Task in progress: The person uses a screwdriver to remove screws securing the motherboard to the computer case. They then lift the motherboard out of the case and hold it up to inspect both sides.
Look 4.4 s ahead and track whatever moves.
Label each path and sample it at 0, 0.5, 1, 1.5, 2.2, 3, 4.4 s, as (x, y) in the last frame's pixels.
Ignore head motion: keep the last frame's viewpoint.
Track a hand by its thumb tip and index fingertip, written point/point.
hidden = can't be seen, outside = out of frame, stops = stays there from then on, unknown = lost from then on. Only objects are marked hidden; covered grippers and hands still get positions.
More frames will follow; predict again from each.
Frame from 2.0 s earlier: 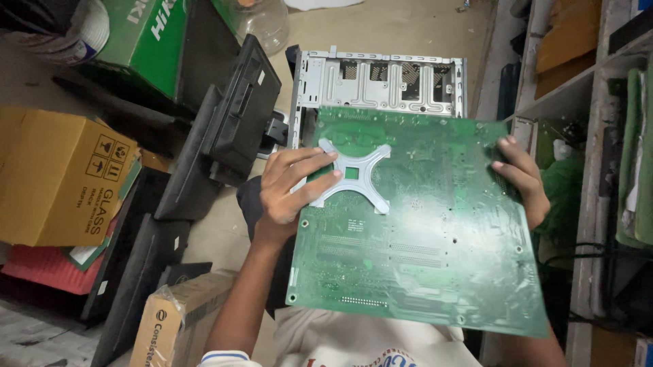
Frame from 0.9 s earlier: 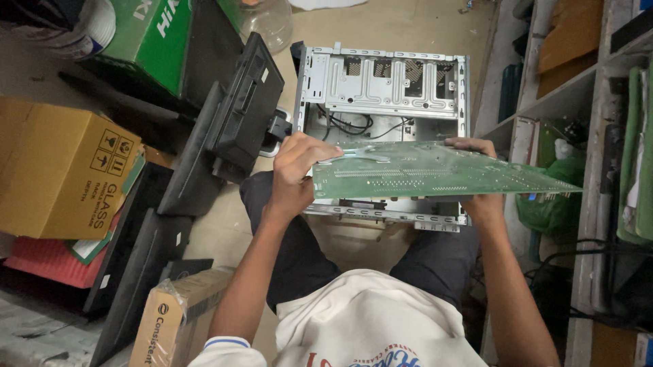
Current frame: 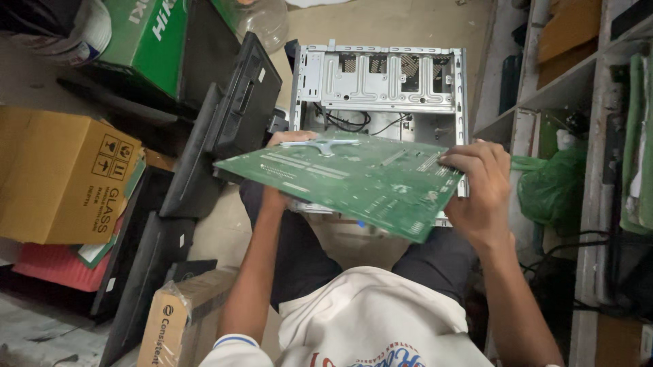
green motherboard: (359, 177) (354, 175) (356, 169) (354, 183) (324, 170) (330, 174) (320, 174)
left hand: (310, 151)/(304, 141) (321, 154)/(309, 145) (317, 152)/(311, 148) (312, 157)/(299, 150) (292, 153)/(293, 148) (289, 150)/(300, 146) (291, 159)/(279, 157)
right hand: (440, 177)/(448, 159) (441, 186)/(445, 166) (445, 186)/(455, 166) (634, 128)/(620, 111) (650, 182)/(640, 155) outside/(644, 164) outside

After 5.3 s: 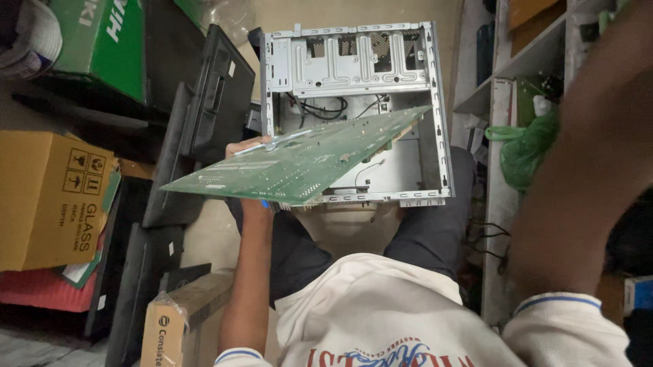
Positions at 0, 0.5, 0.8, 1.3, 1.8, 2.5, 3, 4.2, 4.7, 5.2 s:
green motherboard: (301, 161) (333, 97) (351, 100) (357, 121) (368, 123) (396, 118) (371, 102) (369, 103) (368, 103) (377, 92)
left hand: (265, 147)/(258, 148) (293, 150)/(291, 146) (304, 134)/(301, 126) (302, 125)/(305, 117) (339, 144)/(339, 138) (388, 155)/(384, 112) (309, 127)/(308, 123) (301, 127)/(303, 125) (301, 126)/(302, 124) (297, 128)/(296, 122)
right hand: (615, 36)/outside (404, 129)/(414, 110) (421, 133)/(422, 113) (427, 144)/(417, 138) (405, 140)/(392, 141) (400, 136)/(383, 129) (433, 119)/(428, 111) (425, 123)/(427, 109) (425, 123)/(427, 108) (432, 126)/(443, 100)

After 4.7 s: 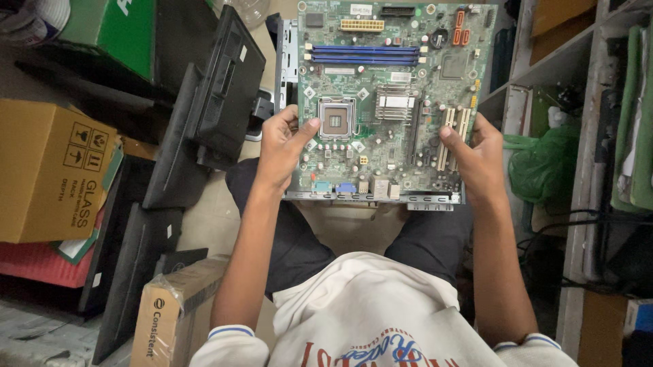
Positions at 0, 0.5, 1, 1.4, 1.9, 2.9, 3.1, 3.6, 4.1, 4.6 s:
green motherboard: (388, 104) (399, 94) (413, 152) (393, 194) (393, 195) (385, 163) (384, 163) (383, 165) (393, 140) (376, 169)
left hand: (319, 120)/(321, 119) (317, 122)/(316, 116) (306, 137)/(303, 122) (315, 157)/(316, 135) (301, 147)/(321, 141) (311, 180)/(323, 149) (311, 180)/(322, 150) (308, 175)/(321, 147) (303, 148)/(311, 141) (300, 147)/(296, 135)
right hand: (442, 129)/(444, 115) (449, 132)/(462, 108) (473, 167)/(496, 142) (484, 186)/(501, 176) (472, 172)/(482, 185) (454, 158)/(447, 144) (451, 159)/(446, 141) (444, 159)/(443, 146) (453, 160)/(470, 129) (443, 189)/(448, 162)

